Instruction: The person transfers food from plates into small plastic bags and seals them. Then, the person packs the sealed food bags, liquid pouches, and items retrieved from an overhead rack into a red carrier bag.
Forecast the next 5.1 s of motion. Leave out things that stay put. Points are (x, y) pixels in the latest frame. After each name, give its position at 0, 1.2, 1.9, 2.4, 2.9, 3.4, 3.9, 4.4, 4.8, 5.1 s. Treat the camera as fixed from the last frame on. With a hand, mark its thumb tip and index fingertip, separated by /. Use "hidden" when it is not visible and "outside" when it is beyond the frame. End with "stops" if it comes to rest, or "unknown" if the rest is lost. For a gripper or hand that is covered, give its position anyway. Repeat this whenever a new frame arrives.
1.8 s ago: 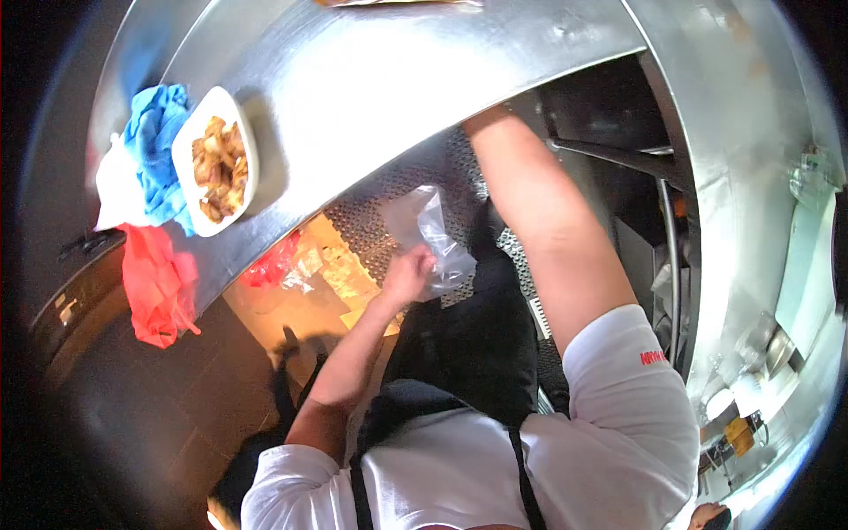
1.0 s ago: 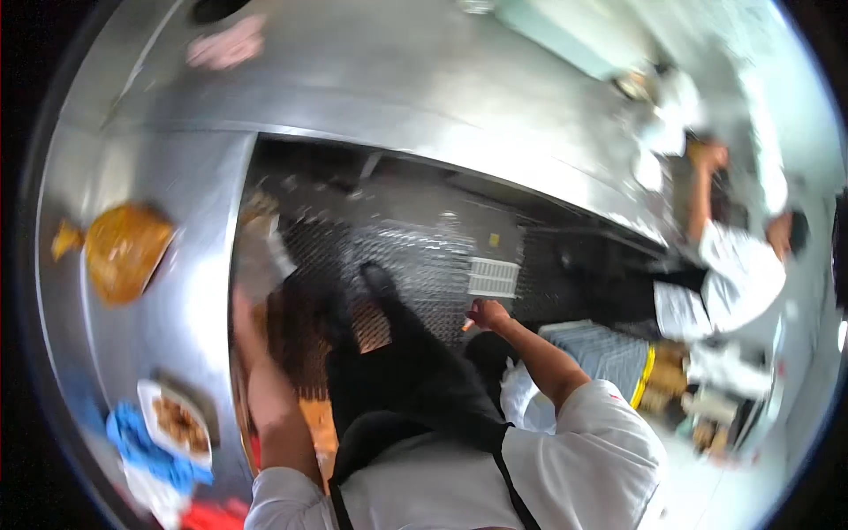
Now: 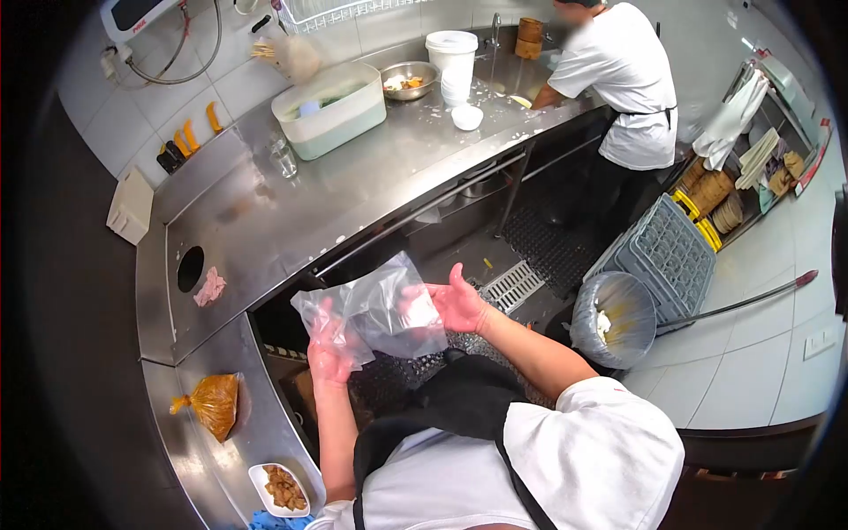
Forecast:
small clear plastic bag: (374, 313) (465, 295) (441, 302) (413, 269) (340, 302) (292, 334) (300, 383) (304, 395) (335, 486) (305, 523)
left hand: (332, 319)/(330, 300) (409, 378)/(400, 378) (416, 293)/(416, 306) (394, 272)/(391, 284) (273, 325)/(279, 296) (282, 430)/(278, 427) (304, 400)/(313, 395) (290, 427)/(291, 428) (323, 521)/(330, 517) outside
right hand: (451, 266)/(404, 291) (466, 297)/(472, 296) (440, 299)/(449, 298) (414, 259)/(415, 260) (385, 225)/(376, 253) (323, 304)/(325, 302) (322, 393)/(320, 388) (320, 362)/(324, 356) (284, 435)/(286, 433) (275, 470)/(277, 466)

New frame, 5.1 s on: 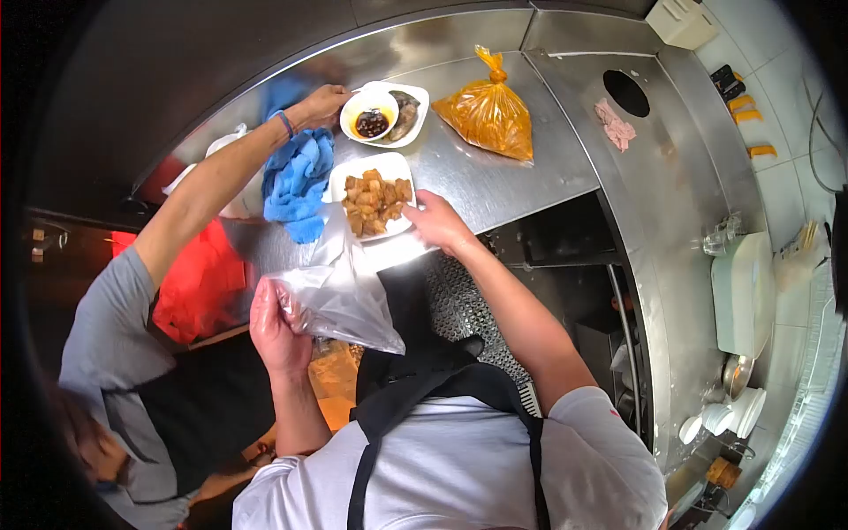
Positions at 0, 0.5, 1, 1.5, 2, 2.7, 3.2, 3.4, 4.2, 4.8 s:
small clear plastic bag: (339, 291) (303, 168) (355, 172) (351, 187) (359, 192) (383, 163) (379, 175) (379, 171) (377, 170) (384, 170)
white square plate for fried food cubes: (372, 197) (446, 206) (452, 210) (422, 202) (422, 202) (423, 209) (404, 216) (398, 219) (400, 221) (412, 217)
left hand: (267, 279)/(281, 287) (258, 190)/(272, 186) (362, 187)/(368, 184) (377, 210)/(372, 202) (404, 241)/(369, 228) (364, 215)/(373, 220) (360, 224)/(355, 226) (348, 221)/(348, 222) (358, 232)/(362, 230) (362, 218)/(367, 216)
right hand: (406, 210)/(408, 205) (476, 226)/(473, 216) (484, 232)/(478, 217) (463, 192)/(472, 175) (404, 164)/(406, 162) (436, 159)/(444, 166) (414, 161)/(423, 167) (418, 172)/(429, 176) (417, 166)/(428, 165) (423, 160)/(433, 158)

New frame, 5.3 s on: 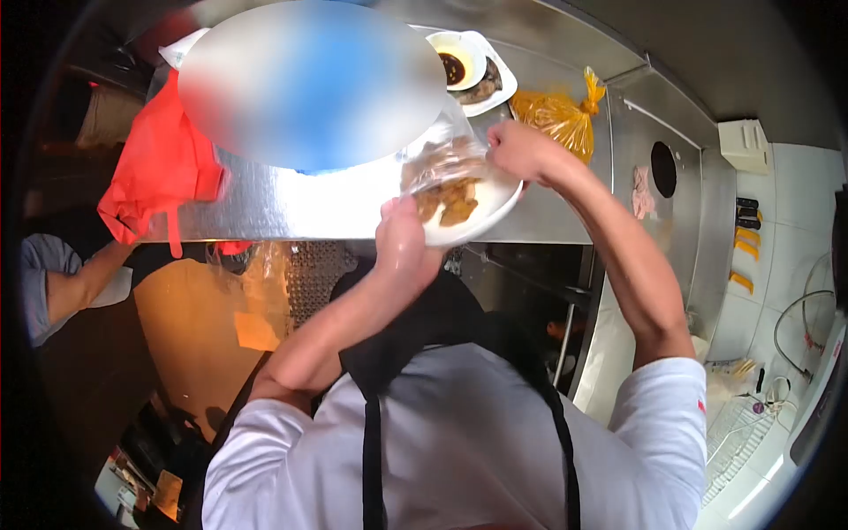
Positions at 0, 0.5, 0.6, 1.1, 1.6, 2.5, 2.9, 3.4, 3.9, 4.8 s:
small clear plastic bag: (445, 152) (447, 153) (445, 153) (449, 153) (476, 154) (477, 196) (467, 188) (447, 204) (438, 187) (434, 230)
white square plate for fried food cubes: (466, 199) (473, 199) (471, 203) (491, 203) (529, 232) hidden hidden hidden hidden hidden
left hand: (407, 196)/(419, 184) (415, 193)/(437, 182) (413, 187)/(435, 175) (437, 202)/(458, 192) (432, 194)/(446, 188) (422, 185)/(424, 190) (423, 176)/(423, 184) (410, 174)/(407, 183) (400, 153)/(396, 155) (431, 192)/(443, 167)
right hand: (491, 161)/(502, 165) (503, 166)/(502, 169) (503, 167)/(502, 165) (534, 188)/(533, 206) (597, 224)/(572, 220) (602, 185)/(609, 179) (585, 180)/(603, 172) (573, 186)/(610, 169) (414, 211)/(415, 150) (460, 208)/(432, 198)

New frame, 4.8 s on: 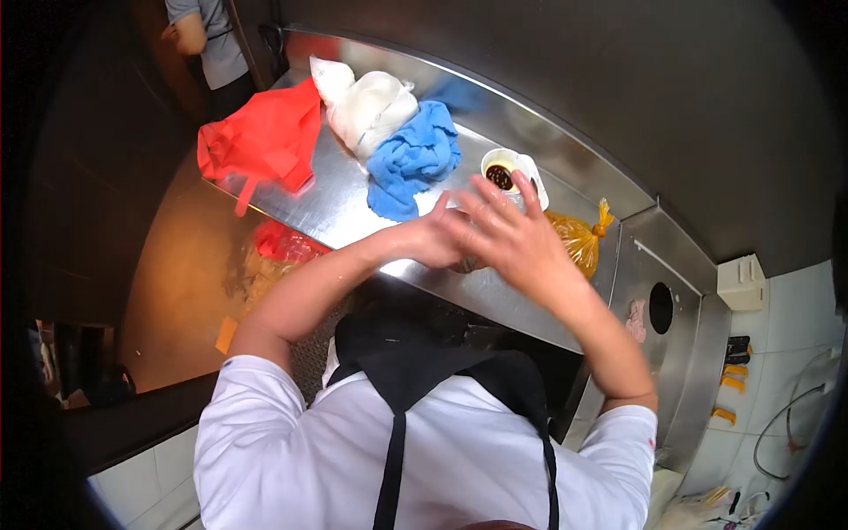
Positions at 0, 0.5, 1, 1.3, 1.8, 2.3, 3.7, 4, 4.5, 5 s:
small clear plastic bag: (466, 258) (531, 326) (473, 218) (467, 252) (460, 272) (461, 270) (458, 251) (455, 261) (458, 267) (458, 268)
left hand: (469, 242)/(482, 229) (525, 290)/(534, 275) (476, 200)/(465, 202) (465, 245)/(458, 242) (456, 273)/(460, 260) (466, 264)/(468, 251) (458, 238)/(460, 231) (459, 237)/(459, 232) (461, 247)/(462, 244) (470, 250)/(470, 245)
right hand: (491, 236)/(479, 216) (566, 263)/(567, 263) (469, 220)/(479, 219) (469, 239)/(478, 247) (465, 264)/(462, 250) (468, 259)/(471, 247) (464, 252)/(466, 243) (477, 247)/(478, 239) (487, 249)/(487, 244) (483, 248)/(481, 245)

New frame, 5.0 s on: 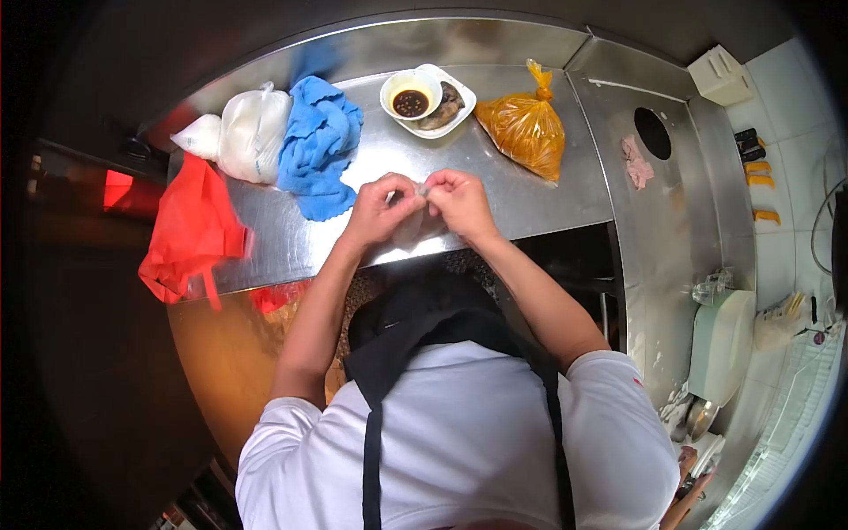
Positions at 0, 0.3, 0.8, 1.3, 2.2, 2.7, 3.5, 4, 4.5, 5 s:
small clear plastic bag: (419, 223) (420, 215) (395, 184) (352, 192) (396, 116) stops
white square plate with dark meat pieces: (435, 103) (435, 103) (435, 103) (434, 109) (528, 215) (536, 217) (535, 223) (531, 221) (531, 217) (543, 233)
small white bowl of dark sauce: (411, 97) (411, 97) (411, 97) (413, 103) (511, 201) (518, 205) (501, 181) (484, 176) (479, 180) (445, 141)
left hand: (416, 201)/(414, 197) (419, 193)/(417, 184) (370, 166)/(385, 170) (321, 173)/(340, 169) (412, 128)/(404, 100) (505, 173)/(502, 169) (500, 160)/(495, 161) (480, 155)/(474, 158) (469, 153)/(462, 153) (429, 121)/(427, 122)
right hand: (429, 191)/(425, 188) (425, 187)/(424, 183) (438, 135)/(441, 137) (444, 136)/(448, 129) (524, 245)/(529, 236) (532, 247)/(536, 240) (529, 252)/(533, 244) (524, 251)/(529, 245) (520, 249)/(526, 248) (529, 268)/(535, 263)

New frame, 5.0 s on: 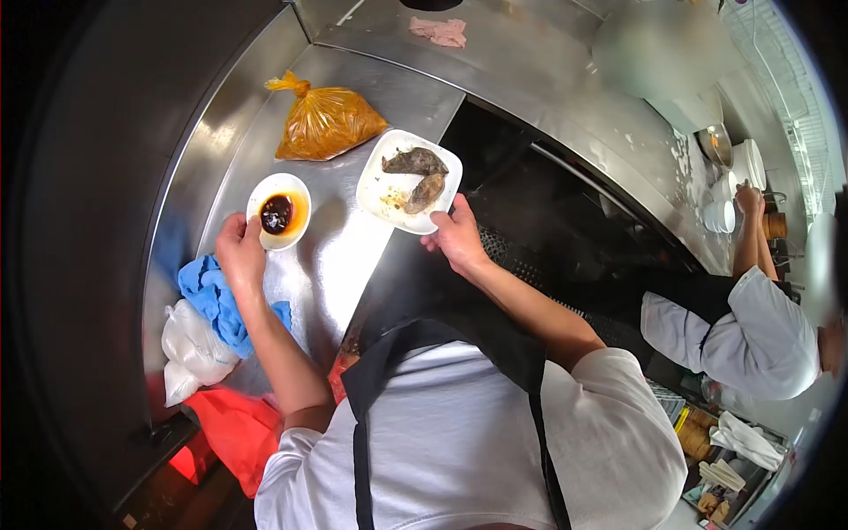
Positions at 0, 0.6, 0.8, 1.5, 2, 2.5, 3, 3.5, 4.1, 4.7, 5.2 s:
white square plate with dark meat pieces: (409, 182) (433, 180) (438, 180) (444, 175) (449, 170) (467, 174) (536, 148) (564, 143) (555, 143) (552, 144) (409, 158)
small white bowl of dark sauce: (280, 211) (298, 216) (300, 215) (299, 214) (303, 213) (311, 209) (334, 189) (349, 176) (343, 180) (342, 182) (328, 204)
left hand: (253, 218)/(254, 219) (272, 218)/(273, 220) (273, 217)/(274, 219) (273, 216)/(275, 219) (280, 215)/(282, 216) (289, 209)/(286, 219) (312, 185)/(311, 192) (328, 170)/(328, 177) (321, 174)/(320, 181) (320, 183)/(319, 187) (298, 208)/(295, 211)
right hand: (434, 213)/(435, 203) (452, 212)/(454, 200) (456, 211)/(458, 198) (459, 201)/(460, 189) (469, 205)/(471, 194) (482, 208)/(485, 199) (539, 183)/(542, 177) (566, 172)/(566, 173) (556, 173)/(556, 172) (555, 175)/(558, 173) (443, 175)/(440, 168)

